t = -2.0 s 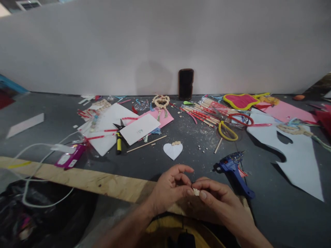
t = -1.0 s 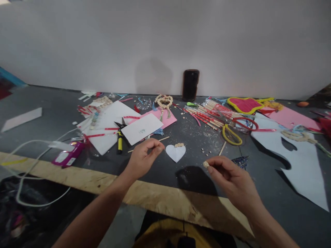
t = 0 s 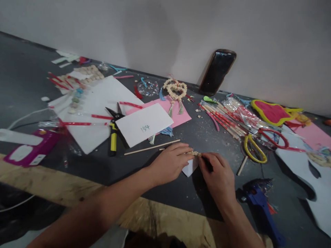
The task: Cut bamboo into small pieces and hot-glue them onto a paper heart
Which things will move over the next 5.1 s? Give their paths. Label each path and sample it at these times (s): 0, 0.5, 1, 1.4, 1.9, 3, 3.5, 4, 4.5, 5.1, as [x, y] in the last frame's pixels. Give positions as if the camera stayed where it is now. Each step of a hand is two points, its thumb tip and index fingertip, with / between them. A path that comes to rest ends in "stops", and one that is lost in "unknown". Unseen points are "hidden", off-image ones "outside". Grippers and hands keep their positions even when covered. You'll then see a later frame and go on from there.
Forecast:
left hand: [188, 162]/[195, 158] [188, 160]/[196, 156] [197, 154]/[198, 152] [196, 154]/[197, 154] [196, 154]/[197, 153] [198, 154]/[199, 151] [195, 156]/[200, 155] [196, 156]/[199, 155] [196, 155]/[199, 156] [194, 149]/[199, 148]

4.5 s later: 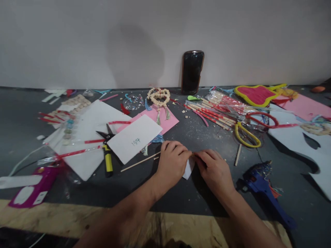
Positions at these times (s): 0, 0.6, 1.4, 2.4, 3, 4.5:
left hand: [189, 155]/[193, 155] [184, 150]/[189, 148] [183, 180]/[188, 166] [192, 177]/[193, 160] [188, 154]/[190, 152] [188, 154]/[191, 155]
right hand: [197, 156]/[193, 155] [197, 158]/[195, 154] [210, 168]/[201, 159] [199, 156]/[193, 157] [197, 156]/[194, 155] [196, 157]/[193, 153]

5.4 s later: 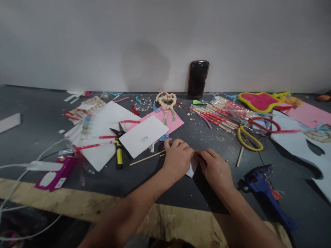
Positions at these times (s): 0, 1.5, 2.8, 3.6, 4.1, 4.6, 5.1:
white paper heart: [191, 167] [191, 167] [192, 167] [192, 167] [198, 170] [208, 188] [209, 194]
small cluster of bamboo pieces: hidden hidden hidden hidden [202, 157] [215, 174] [218, 181]
left hand: [192, 152]/[194, 155] [191, 153]/[194, 155] [191, 153]/[194, 155] [191, 153]/[194, 154] [200, 156]/[200, 156] [212, 177]/[211, 164] [212, 182]/[211, 179]
right hand: [198, 155]/[195, 155] [198, 155]/[194, 154] [200, 155]/[195, 156] [200, 156]/[196, 152] [207, 164]/[203, 153] [218, 178]/[210, 171] [220, 187]/[212, 178]

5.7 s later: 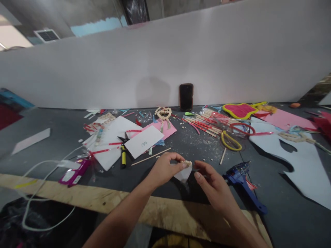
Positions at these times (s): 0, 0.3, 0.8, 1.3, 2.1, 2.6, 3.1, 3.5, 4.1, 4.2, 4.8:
white paper heart: [184, 172] [178, 164] [177, 163] [177, 163] [175, 161] [182, 162] stops
small cluster of bamboo pieces: [189, 163] [183, 155] [181, 154] [181, 154] [179, 152] [187, 154] stops
left hand: [187, 163]/[185, 163] [182, 154]/[180, 154] [175, 150]/[176, 151] [155, 154]/[160, 151] [159, 152]/[166, 149] [153, 150]/[157, 149] [168, 178]/[171, 183] [187, 193]/[186, 203] [210, 211]/[212, 216] [213, 212]/[214, 217] [197, 211]/[203, 211]
right hand: [196, 173]/[193, 164] [201, 192]/[196, 183] [208, 200]/[202, 189] [206, 201]/[201, 191] [172, 185]/[171, 169] [178, 187]/[177, 170] [189, 183]/[183, 175] [207, 204]/[199, 194] [219, 212]/[212, 203] [220, 213]/[213, 204] [253, 223]/[247, 206]

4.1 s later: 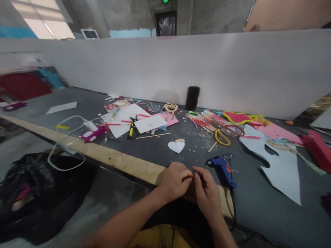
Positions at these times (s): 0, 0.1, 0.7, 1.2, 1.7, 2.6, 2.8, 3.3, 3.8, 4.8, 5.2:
blue hot glue gun: [222, 167] [222, 167] [222, 167] [221, 166] [269, 183] [239, 179] [238, 178] [242, 175] [242, 174] [247, 177] [247, 177]
short bamboo stick: [213, 147] [213, 147] [213, 147] [213, 147] [213, 147] [217, 148] [218, 148] [209, 175] [171, 157] [173, 154] hidden
left hand: [191, 175]/[192, 180] [193, 175]/[193, 181] [181, 172]/[186, 174] [176, 169]/[179, 173] [188, 163]/[194, 161] [220, 148]/[214, 145] [218, 147]/[214, 147] [205, 179]/[207, 178] [169, 158]/[174, 157] [176, 157]/[175, 154] [176, 151]/[177, 149]
right hand: [197, 175]/[193, 169] [198, 175]/[194, 170] [221, 183]/[219, 172] [227, 175]/[227, 164] [262, 188]/[260, 182] [244, 187]/[244, 172] [245, 189]/[244, 175] [246, 182]/[248, 168] [245, 181]/[249, 167] [215, 191]/[213, 179] [218, 192]/[215, 181]

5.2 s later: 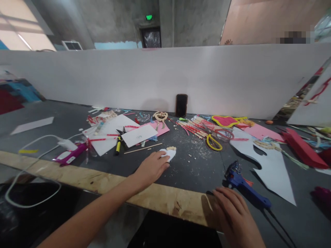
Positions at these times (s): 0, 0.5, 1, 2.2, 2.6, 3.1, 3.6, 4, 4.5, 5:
blue hot glue gun: [242, 182] [242, 182] [242, 182] [234, 176] [240, 182] [226, 174] [224, 182] [218, 188] [225, 181] [225, 181]
tiny bamboo piece: hidden hidden hidden [190, 157] [192, 158] [191, 164] [190, 170] [186, 167] hidden hidden
left hand: [168, 163]/[170, 161] [193, 139]/[192, 140] [197, 137]/[196, 134] [188, 158]/[189, 158] [192, 163]/[192, 162] [202, 179]/[206, 180] [189, 169]/[190, 168] [184, 165]/[185, 162] [186, 163]/[190, 165] [197, 145]/[195, 143]
right hand: [217, 206]/[212, 193] [221, 207]/[213, 196] [224, 209]/[215, 198] [241, 186]/[239, 173] [233, 187]/[227, 186] [221, 175]/[217, 173] [219, 188]/[211, 188] [213, 196]/[206, 195] [219, 186]/[211, 188] [219, 187]/[212, 187]

